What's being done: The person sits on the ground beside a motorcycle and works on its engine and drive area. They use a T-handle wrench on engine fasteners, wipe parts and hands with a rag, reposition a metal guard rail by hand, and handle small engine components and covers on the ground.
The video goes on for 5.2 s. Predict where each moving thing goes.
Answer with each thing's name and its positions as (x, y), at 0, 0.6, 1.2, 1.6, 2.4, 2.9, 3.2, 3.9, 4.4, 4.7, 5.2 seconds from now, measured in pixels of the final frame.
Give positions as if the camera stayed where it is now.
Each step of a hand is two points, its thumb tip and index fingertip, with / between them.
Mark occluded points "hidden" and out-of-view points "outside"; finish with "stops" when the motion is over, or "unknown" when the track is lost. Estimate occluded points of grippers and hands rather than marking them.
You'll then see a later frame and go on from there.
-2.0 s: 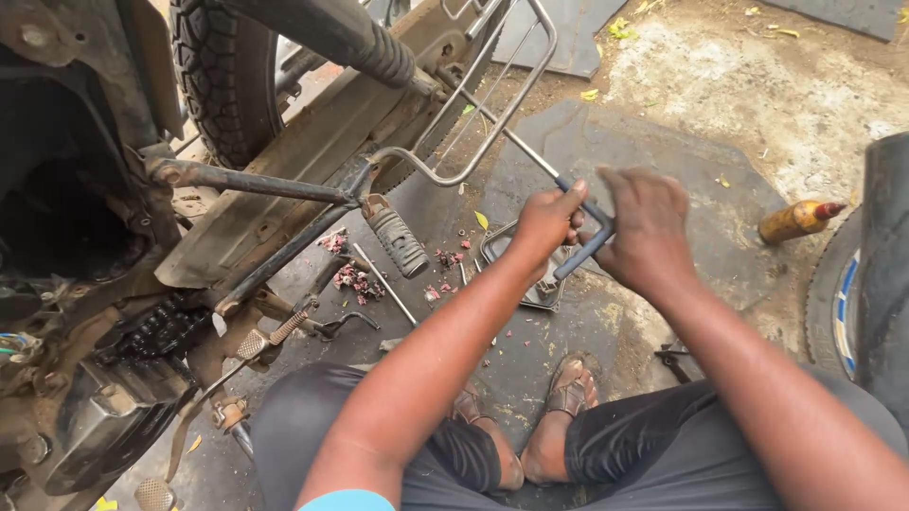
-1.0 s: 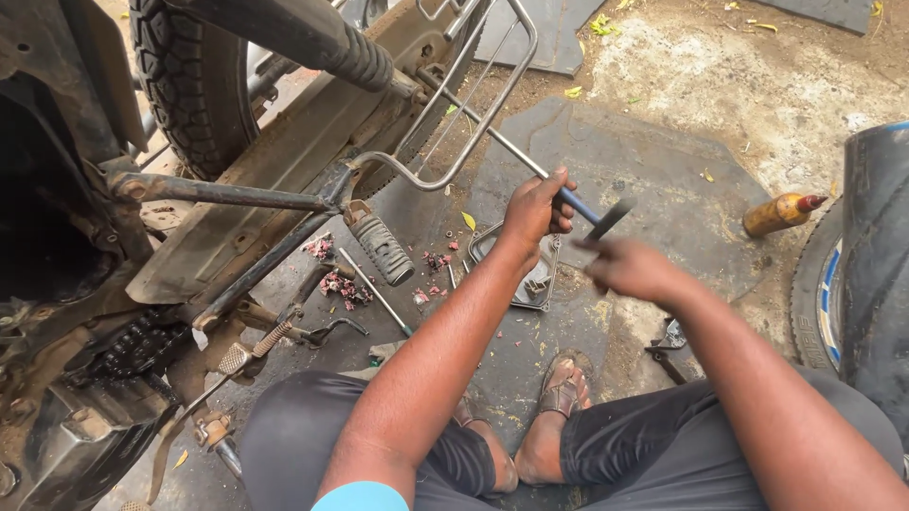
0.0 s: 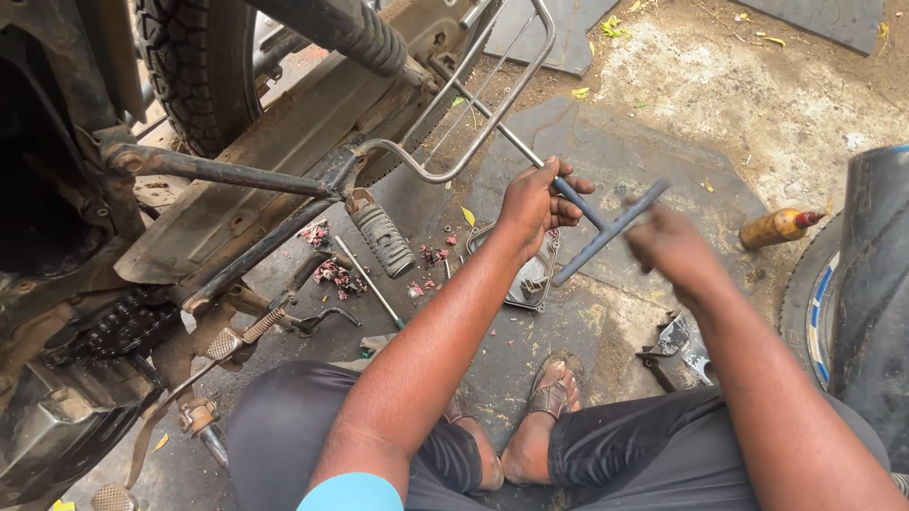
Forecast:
T-handle wrench with blue grip: (543, 168) (534, 166) (535, 193) (508, 307) (527, 306) stops
lower chain cover half with white label: (398, 125) (398, 125) (398, 125) (398, 125) (398, 125) (398, 125) (391, 140) (379, 164) (451, 195) (527, 206) (615, 244)
left hand: (549, 159)/(566, 171) (538, 158)/(558, 168) (543, 184)/(558, 201) (516, 321)/(515, 333) (544, 292)/(539, 259) (435, 169)/(424, 173) (430, 160)/(419, 166) (426, 179)/(417, 186) (424, 177)/(414, 182) (425, 179)/(415, 187) (386, 152)/(377, 145)
right hand: (621, 244)/(612, 213) (622, 257)/(608, 216) (598, 150)/(596, 142) (457, 72)/(466, 88) (440, 64)/(450, 60) (447, 113)/(458, 109) (432, 282)/(439, 276) (419, 157)/(401, 155) (478, 211)/(446, 205) (582, 198)/(552, 207) (629, 235)/(641, 252)

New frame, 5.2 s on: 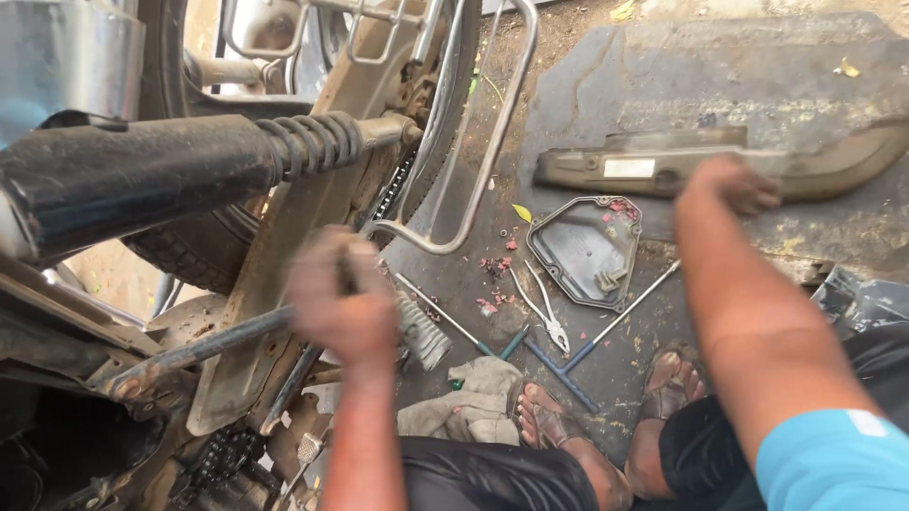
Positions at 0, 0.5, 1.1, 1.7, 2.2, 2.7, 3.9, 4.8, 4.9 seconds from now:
lower chain cover half with white label: (717, 168) (688, 167) stops
upper chain cover half with jagged edge: (305, 220) (312, 211) (329, 204) (320, 182) (323, 158) (302, 124) hidden (678, 85) (678, 85)
left hand: (360, 242)/(348, 238) (316, 257)/(265, 224) (322, 265)/(276, 240) (287, 263)/(245, 251) (308, 282)/(248, 252) (236, 245)/(202, 236) (398, 285)/(383, 267) (396, 258)/(393, 248) (398, 257)/(397, 248)
right hand: (735, 151)/(758, 166) (451, 35)/(439, 55) (437, 58)/(414, 60) (417, 52)/(403, 51) (442, 11)/(419, 26) (438, 28)/(423, 36) unknown

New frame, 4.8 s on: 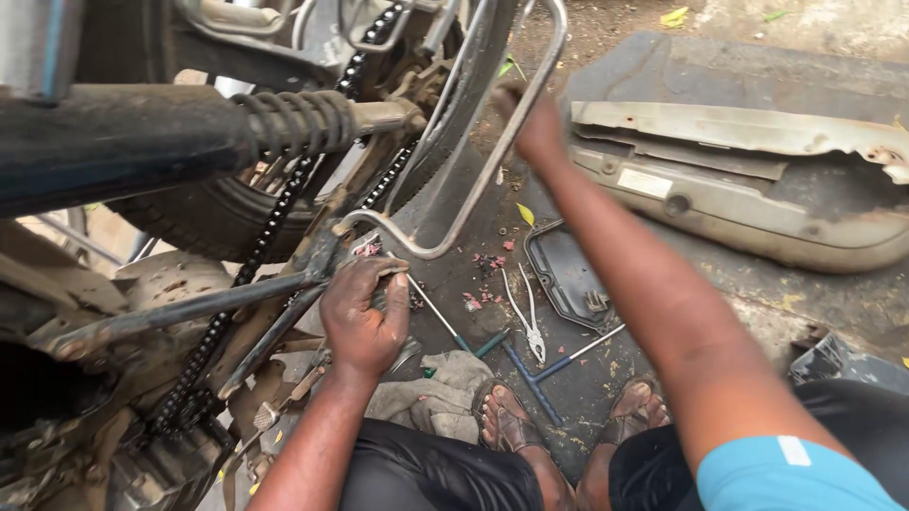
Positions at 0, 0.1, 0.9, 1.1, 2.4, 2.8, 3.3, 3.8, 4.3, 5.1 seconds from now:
grey-beige rag: (438, 395) (438, 395) (438, 395) (438, 395) (438, 395) (438, 395) (438, 395) (465, 362) (500, 323) (409, 288)
left hand: (397, 277)/(396, 266) (400, 276)/(401, 267) (396, 286)/(397, 278) (389, 293)/(391, 285) (377, 303)/(372, 293) (373, 307)/(370, 296) (366, 298)/(362, 290) (380, 292)/(374, 278) (400, 320)/(336, 278) (300, 420)/(356, 378)
right hand: (511, 92)/(516, 87) (458, 105)/(466, 99) (443, 103)/(446, 104) (452, 109)/(454, 106) (452, 61)/(457, 70) (456, 59)/(460, 65) (492, 180)/(496, 177) (437, 399)/(424, 382) (462, 347)/(443, 335) outside/(359, 460)

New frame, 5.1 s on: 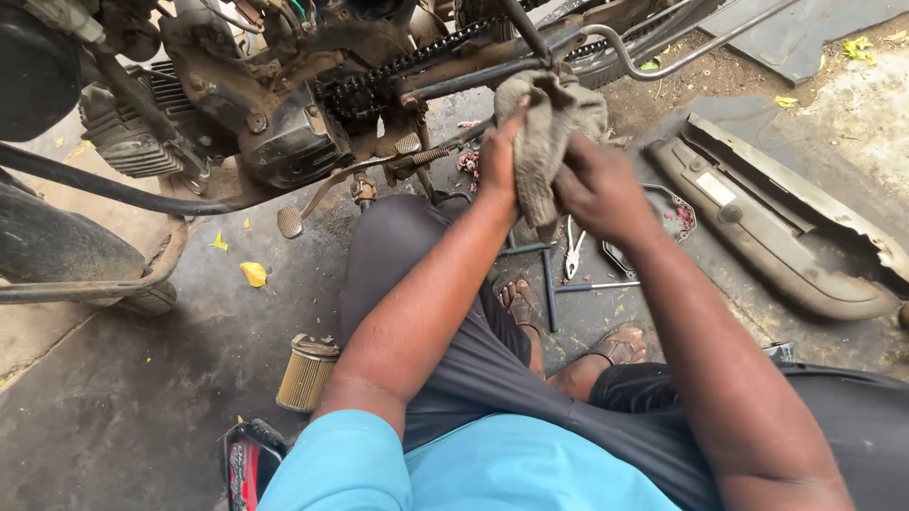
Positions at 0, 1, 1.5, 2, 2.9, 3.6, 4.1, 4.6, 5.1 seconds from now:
grey-beige rag: (547, 135) (574, 172) (546, 156) (524, 185) (540, 153) (597, 188) (577, 166) (625, 166) (614, 184)
left hand: (522, 105)/(547, 119) (573, 133)/(576, 112) (521, 94)/(582, 93) (476, 75)/(555, 71) (556, 94)/(545, 57) (657, 206)/(665, 148) (529, 112)/(596, 100) (557, 119)/(596, 123) (577, 121)/(624, 144)
right hand: (555, 167)/(552, 143) (579, 156)/(582, 118) (558, 145)/(602, 69) (521, 168)/(542, 114) (597, 130)/(557, 104) (587, 130)/(573, 154) (537, 157)/(559, 102) (668, 119)/(654, 88) (671, 122)/(669, 109)

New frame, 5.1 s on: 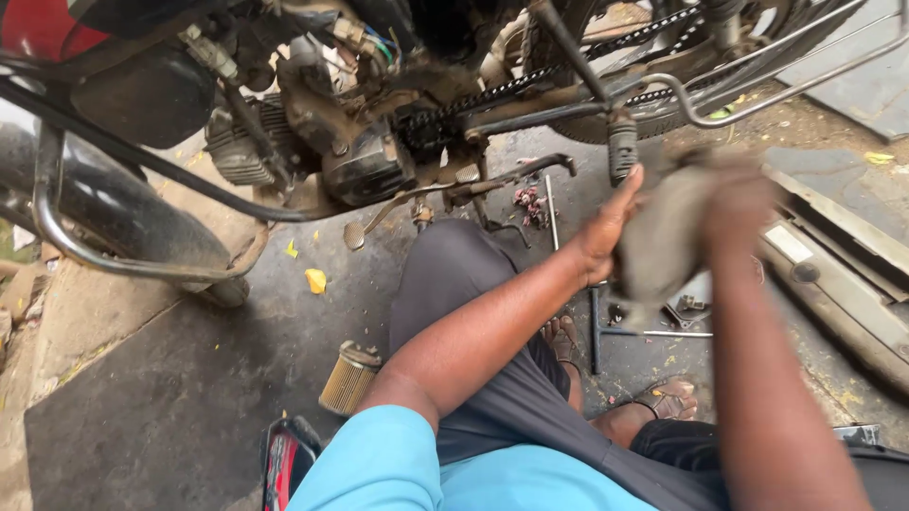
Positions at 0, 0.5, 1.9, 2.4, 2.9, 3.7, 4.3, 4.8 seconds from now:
grey-beige rag: (670, 230) (687, 231) (600, 157) (639, 212) (698, 298) (776, 258) (670, 333) (681, 325)
left hand: (635, 168)/(682, 192) (633, 168)/(657, 173) (547, 114)/(581, 125) (673, 154)/(667, 151) (703, 288)/(695, 241) (754, 218)/(753, 203) (671, 168)/(664, 158) (675, 156)/(664, 150)
right hand: (736, 174)/(734, 161) (612, 192)/(655, 145) unknown

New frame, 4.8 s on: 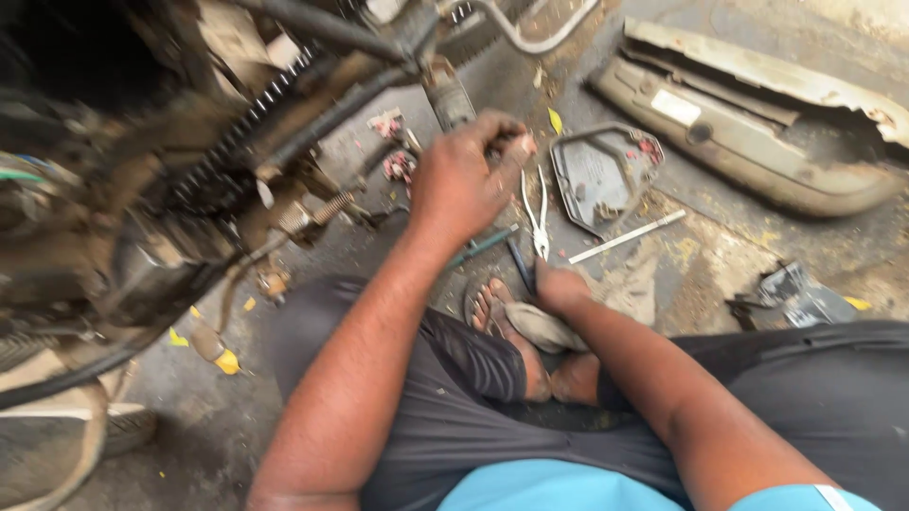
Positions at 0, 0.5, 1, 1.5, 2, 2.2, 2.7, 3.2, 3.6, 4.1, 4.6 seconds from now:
T-handle wrench with blue grip: (589, 253) (600, 250) (557, 216) (609, 232) (599, 196) (591, 219) (583, 245) (571, 259) (577, 252) (579, 217) (509, 110)
left hand: (529, 140)/(515, 128) (515, 133)/(507, 125) (518, 145)/(509, 121) (469, 139)/(461, 124) (611, 273)/(592, 246) (614, 267)/(587, 257) (604, 277)/(577, 267) (602, 292)/(568, 279) (607, 292)/(577, 274) (608, 314)/(565, 275) (482, 232)/(419, 258)
right hand: (529, 296)/(541, 264) (540, 283)/(547, 279) (541, 235)/(582, 253) (786, 382)/(745, 360) (729, 120)/(707, 124) outside outside outside outside (666, 353)/(619, 269) (502, 412)/(513, 277)

